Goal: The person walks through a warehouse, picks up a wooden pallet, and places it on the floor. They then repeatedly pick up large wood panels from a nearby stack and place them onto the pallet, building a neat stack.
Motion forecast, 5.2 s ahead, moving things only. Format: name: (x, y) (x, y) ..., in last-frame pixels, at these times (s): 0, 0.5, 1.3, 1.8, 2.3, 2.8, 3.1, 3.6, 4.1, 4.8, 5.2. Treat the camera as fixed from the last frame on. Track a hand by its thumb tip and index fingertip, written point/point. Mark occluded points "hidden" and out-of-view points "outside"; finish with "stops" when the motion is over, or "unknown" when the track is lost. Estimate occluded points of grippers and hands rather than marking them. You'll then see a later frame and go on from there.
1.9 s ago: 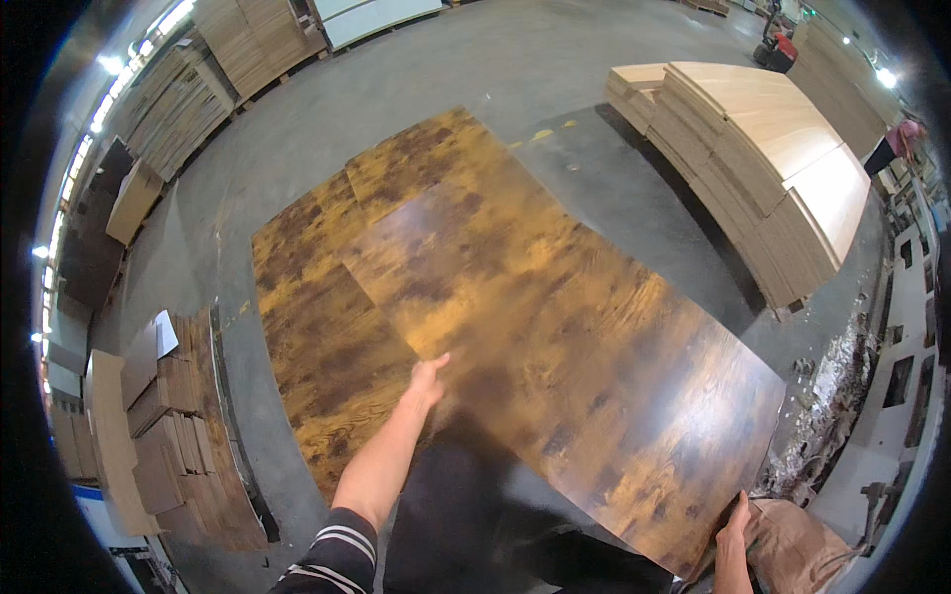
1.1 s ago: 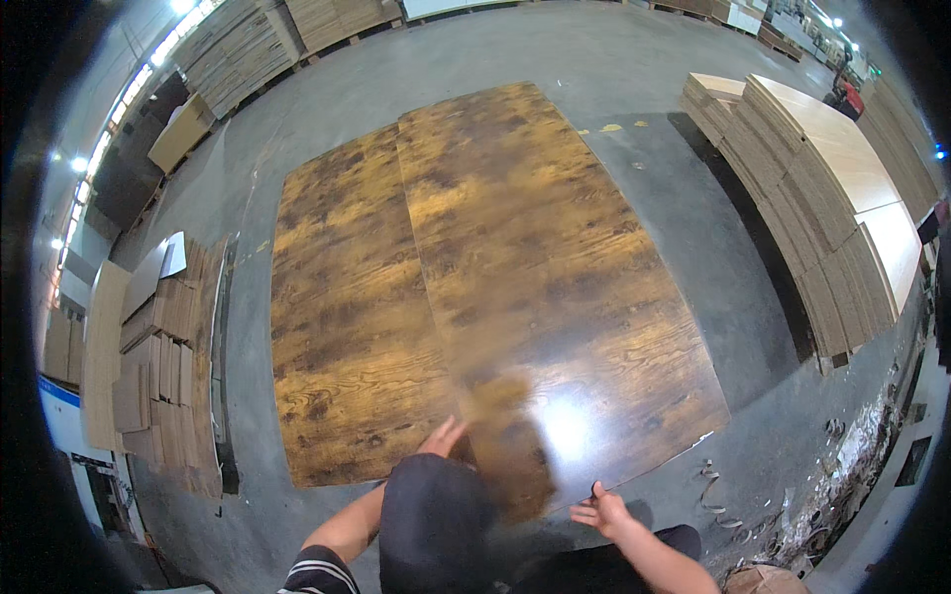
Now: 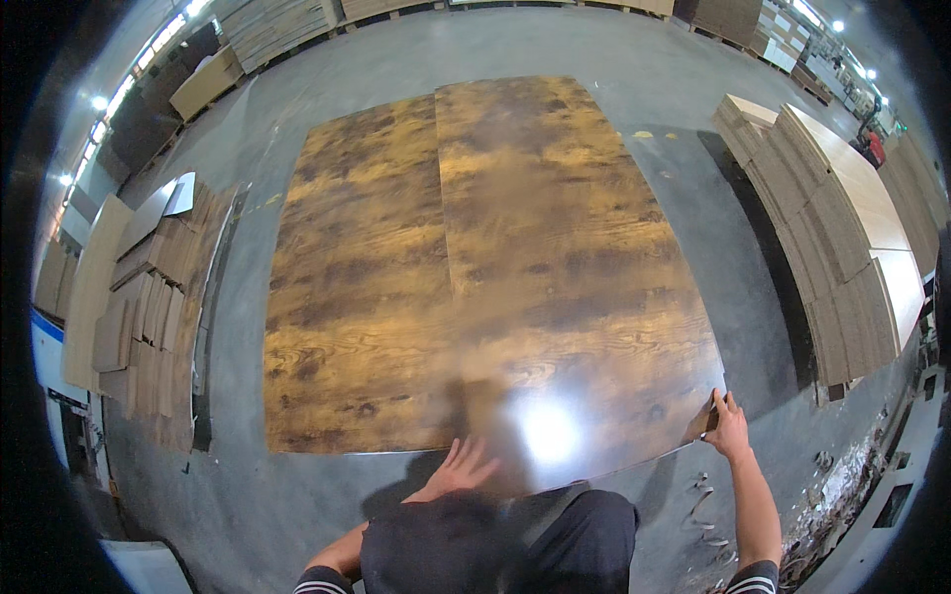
rustic brown wood panel: (568, 255) (570, 254) (565, 244) (567, 239) (580, 205) stops
left hand: (488, 485)/(498, 457) (498, 486)/(491, 436) (499, 449)/(494, 407) (487, 449)/(488, 410) (460, 450)/(476, 417) (364, 542)/(367, 531) (435, 500)/(457, 482) (445, 520)/(464, 517) outside unknown
right hand: (706, 439)/(720, 390) (705, 426)/(721, 381) (710, 386)/(715, 345) (710, 380)/(711, 344) (667, 395)/(675, 367) outside outside unknown

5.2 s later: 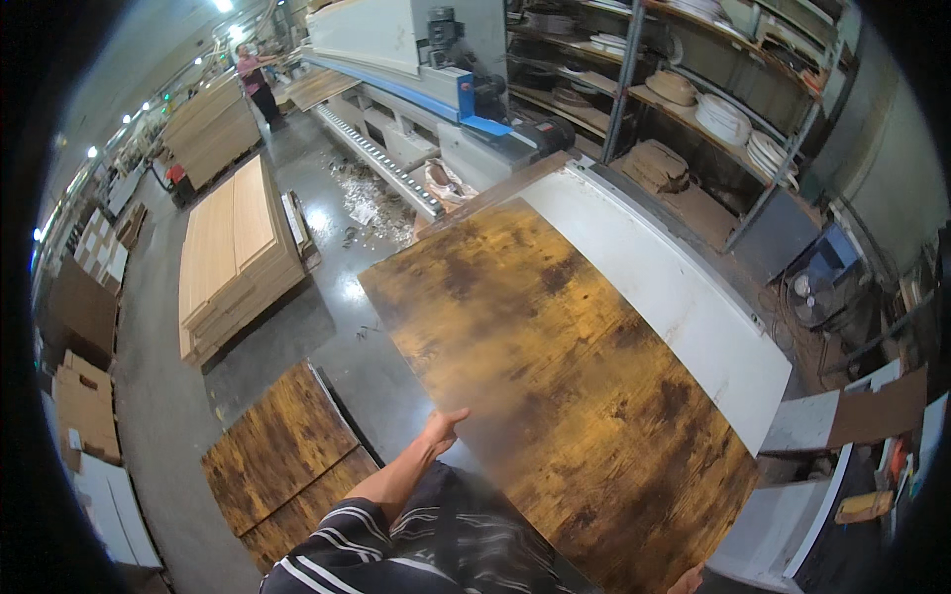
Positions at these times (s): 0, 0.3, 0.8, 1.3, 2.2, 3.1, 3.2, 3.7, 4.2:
rustic brown wood panel: (562, 379) (492, 361) (350, 369) (307, 404) (298, 426) (285, 436) (284, 436) (282, 434) (288, 422)
left hand: (468, 408)/(463, 401) (400, 407)/(399, 393) (285, 464)/(288, 457) (307, 490)/(313, 494) (332, 463)/(329, 485) (322, 486)/(319, 494) (320, 487)/(317, 495) (317, 493)/(316, 497) (312, 497)/(312, 504)
right hand: (697, 549)/(691, 564) (718, 494)/(713, 511) (616, 285)/(625, 305) (408, 269)/(417, 279) (376, 364)/(383, 368) (353, 405)/(361, 402) (353, 407)/(360, 404) (349, 413)/(355, 407) (346, 418)/(355, 408)

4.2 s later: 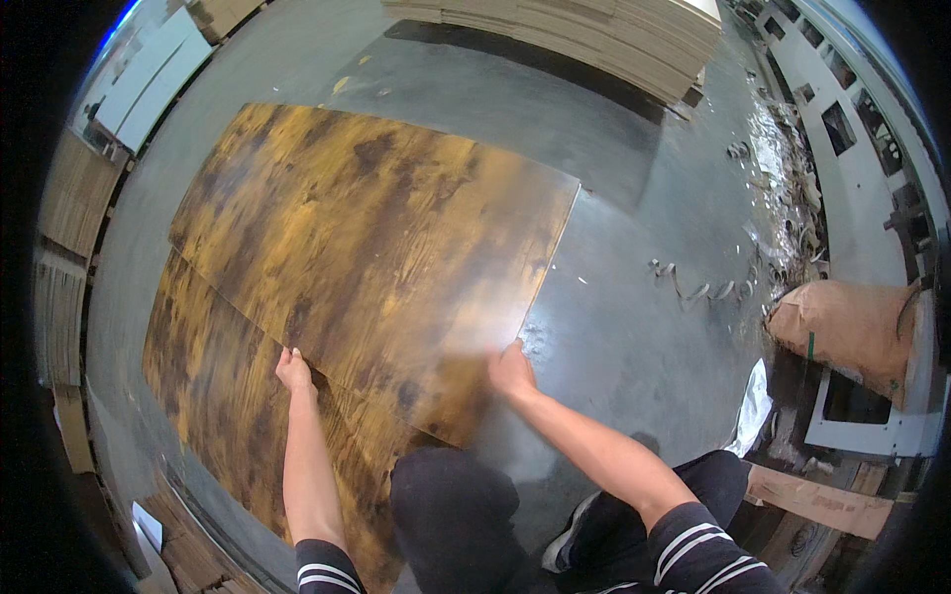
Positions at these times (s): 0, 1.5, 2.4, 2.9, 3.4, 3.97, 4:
rustic brown wood panel: (383, 252) (346, 257) outside stops
left hand: (293, 347)/(286, 347) (475, 445)/(433, 412) (390, 591)/(391, 569) (485, 566)/(494, 539) outside unknown
right hand: (486, 347)/(515, 344) (575, 188)/(562, 167) (653, 548)/(655, 514) unknown

